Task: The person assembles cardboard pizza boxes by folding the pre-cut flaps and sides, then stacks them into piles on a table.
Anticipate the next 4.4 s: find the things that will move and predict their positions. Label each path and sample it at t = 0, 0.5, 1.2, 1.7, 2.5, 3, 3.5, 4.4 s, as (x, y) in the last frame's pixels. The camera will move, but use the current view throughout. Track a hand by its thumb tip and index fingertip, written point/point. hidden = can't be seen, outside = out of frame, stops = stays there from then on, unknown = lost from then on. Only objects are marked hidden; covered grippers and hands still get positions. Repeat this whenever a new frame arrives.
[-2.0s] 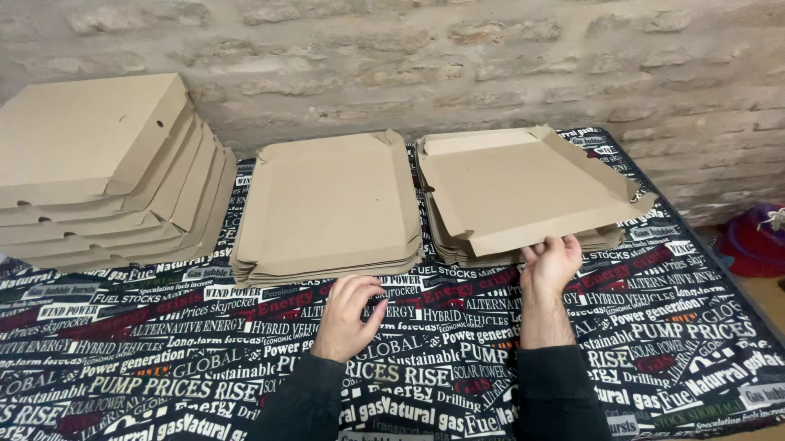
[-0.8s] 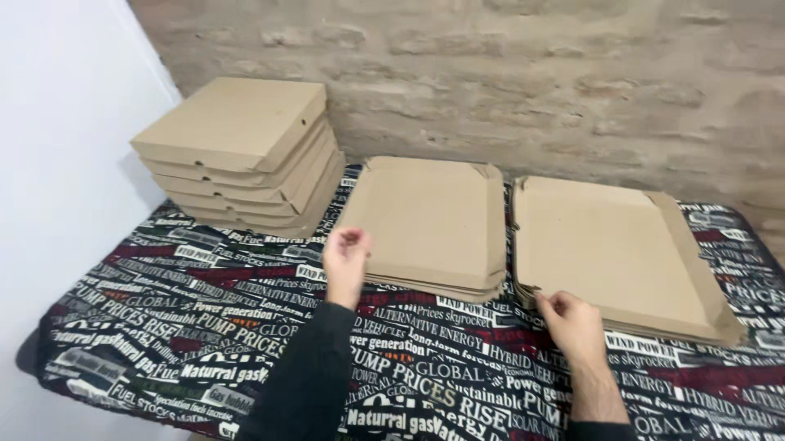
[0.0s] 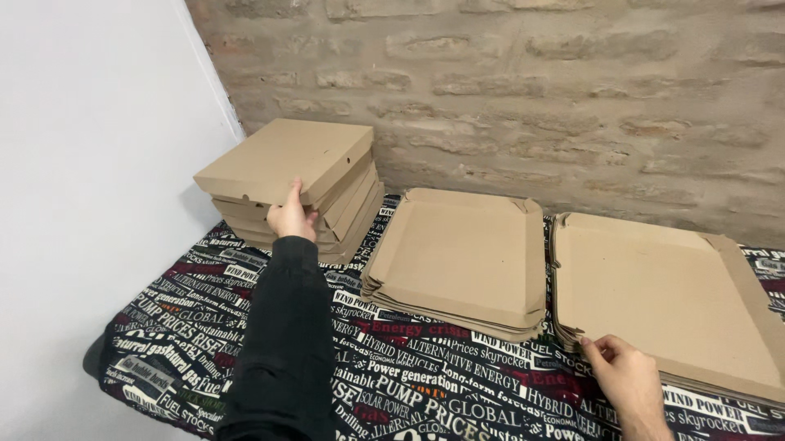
cardboard pizza box lid: (288, 159) (388, 224) (511, 275) (507, 267) outside (758, 352) (774, 352) (774, 352)
cardboard pizza box base tray: hidden hidden hidden (498, 351) (507, 292) (504, 294) (521, 294) (556, 266)
left hand: (297, 179)/(282, 200) (454, 299)/(419, 276) (415, 298)/(409, 291) (411, 300)/(400, 284) (483, 353)/(469, 322) (478, 362)/(491, 367) (485, 348)/(487, 347) (511, 376)/(509, 369)
right hand: (582, 339)/(589, 359) (535, 346)/(530, 335) (592, 334)/(603, 332) (596, 328)/(610, 317) outside (629, 343)/(648, 335) (615, 318)/(614, 322) (572, 334)/(590, 326)

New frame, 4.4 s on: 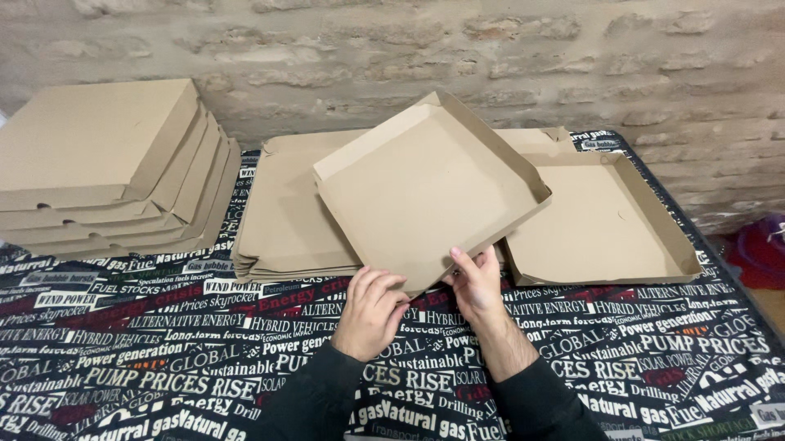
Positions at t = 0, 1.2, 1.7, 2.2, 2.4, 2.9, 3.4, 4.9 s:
cardboard pizza box base tray: (427, 190) (393, 224) (410, 237) (446, 194) (437, 197) (449, 189) (403, 196) (336, 197)
left hand: (407, 306)/(404, 300) (302, 256)/(309, 246) (290, 251)/(323, 253) (399, 312)/(376, 285) (405, 306)/(398, 301) (386, 295)/(381, 295) (330, 258)/(323, 246) (274, 256)/(246, 242)
right hand: (452, 249)/(466, 237) (532, 225)/(499, 229) (512, 227)/(505, 235) (489, 242)/(493, 234) (466, 246)/(472, 236) (483, 241)/(487, 234) (477, 251)/(473, 229) (414, 232)/(445, 205)

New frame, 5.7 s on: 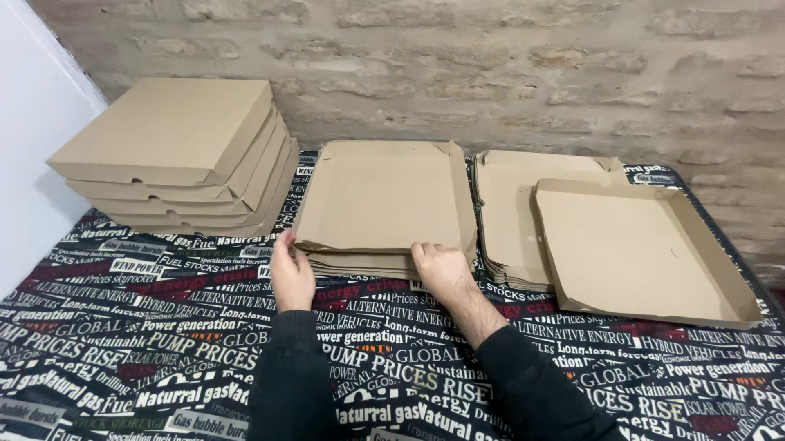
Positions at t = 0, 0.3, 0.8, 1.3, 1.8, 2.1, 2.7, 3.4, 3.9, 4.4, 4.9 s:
cardboard pizza box lid: (638, 254) (638, 254) (638, 254) (638, 254) (637, 256) (632, 280) (553, 198) (520, 195) (505, 197) (506, 200) (480, 216)
cardboard pizza box base tray: (386, 198) (384, 206) (415, 202) stops
left hand: (300, 252)/(287, 231) (322, 253)/(313, 247) (347, 205)/(346, 200) (373, 192)/(374, 197) (528, 317)/(522, 310) (553, 300)/(551, 300) (462, 273)/(448, 252) (450, 286)/(445, 276) (449, 294)/(449, 289) (428, 274)/(409, 248) (365, 253)/(363, 234)
right hand: (421, 257)/(417, 252) (403, 284)/(406, 267) (345, 438)/(371, 431) outside/(372, 430) (599, 325)/(592, 313) (595, 349)/(581, 329) (561, 285)/(557, 268) (535, 259)/(534, 256) (529, 261)/(527, 255) (532, 263)/(529, 254) (629, 254)/(552, 233)

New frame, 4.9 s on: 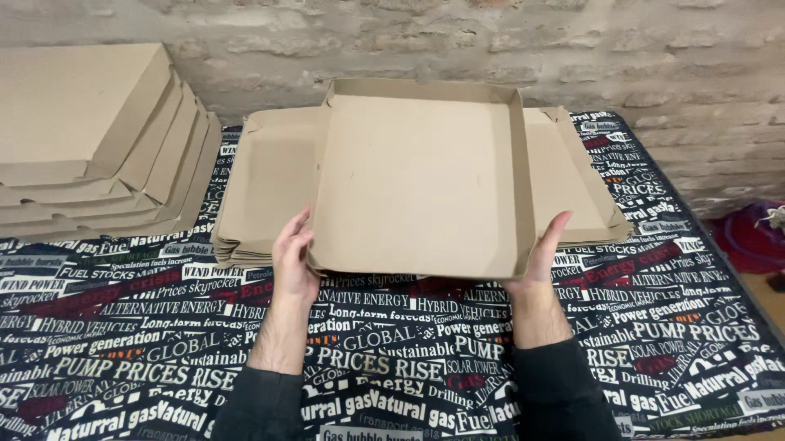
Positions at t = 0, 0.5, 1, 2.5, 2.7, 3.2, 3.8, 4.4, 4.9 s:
cardboard pizza box lid: (421, 181) (432, 174) (444, 170) (415, 224) (414, 218) (440, 177) (454, 168) (393, 189) (406, 228)
left hand: (308, 233)/(305, 212) (344, 243)/(333, 234) (423, 283)/(417, 273) (304, 238)/(306, 223) (291, 229)/(312, 224) (424, 294)/(409, 285) (414, 283)/(408, 273) (316, 228)/(319, 228) (295, 224)/(311, 218)
right hand: (569, 207)/(497, 191) (511, 206)/(490, 203) (491, 220)/(491, 214) (518, 209)/(505, 215) (508, 215)/(502, 215) (497, 216)/(500, 209) (508, 215)/(509, 214) (555, 229)/(487, 191) (509, 218)/(500, 214)

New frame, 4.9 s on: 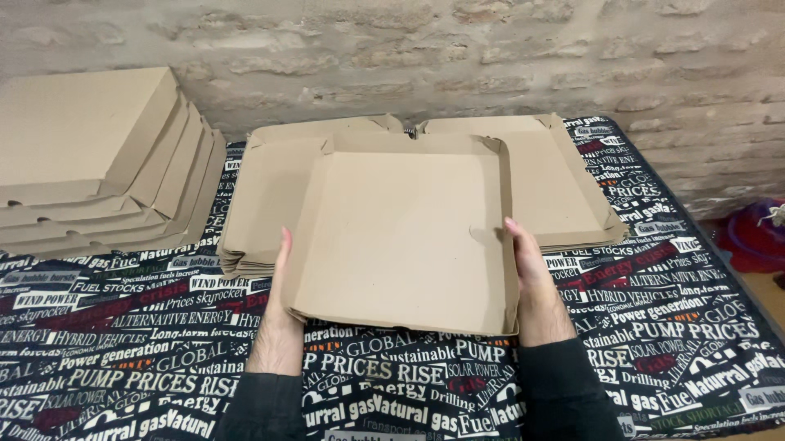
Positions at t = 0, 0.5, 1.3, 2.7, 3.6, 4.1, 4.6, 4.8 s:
cardboard pizza box lid: (405, 235) (436, 183) (451, 171) (511, 185) (522, 186) stops
cardboard pizza box lid: (74, 132) (74, 132) (74, 132) (74, 132) (14, 155) (239, 167) (378, 160) (385, 184)
left hand: (296, 234)/(312, 228) (413, 291)/(394, 281) (415, 286)/(414, 283) (292, 229)/(284, 228) (88, 193)/(75, 216) (350, 243)/(305, 239) (400, 251)/(366, 239) (304, 245)/(289, 251)
right hand: (506, 223)/(498, 219) (488, 222)/(492, 216) (488, 219)/(498, 214) (496, 234)/(511, 252) (489, 233)/(502, 257) (441, 248)/(435, 237) (454, 244)/(455, 235) (472, 235)/(470, 226)

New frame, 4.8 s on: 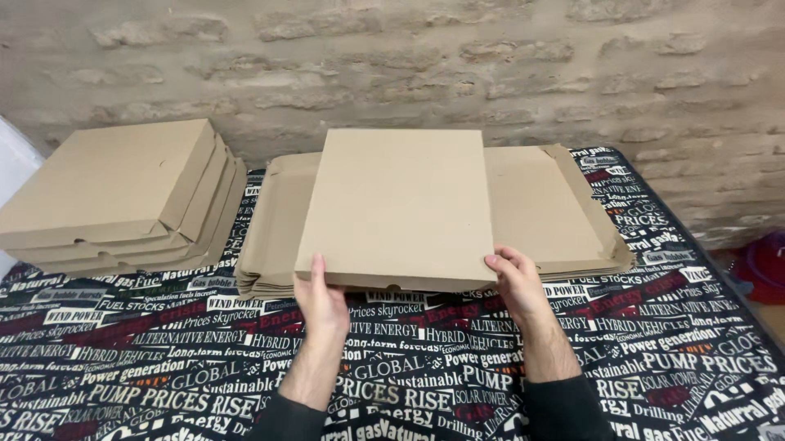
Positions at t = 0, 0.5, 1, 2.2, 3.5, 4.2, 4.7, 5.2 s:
cardboard pizza box lid: (399, 206) (393, 210) (395, 205) (604, 222) (611, 225) stops
cardboard pizza box base tray: hidden hidden (395, 293) (405, 234) (436, 203) (410, 225) (416, 232) (442, 204)
left hand: (320, 263)/(305, 269) (333, 262)/(303, 256) (330, 265)/(294, 256) (405, 303)/(408, 301) (394, 293)/(378, 280) (319, 268)/(313, 261) (287, 264)/(292, 257) (414, 307)/(406, 303)
right hand: (481, 256)/(480, 248) (483, 255)/(488, 246) (483, 252)/(496, 236) (515, 251)/(523, 244) (471, 252)/(479, 246) (529, 237)/(503, 237) (503, 238)/(495, 239) (469, 254)/(479, 245)

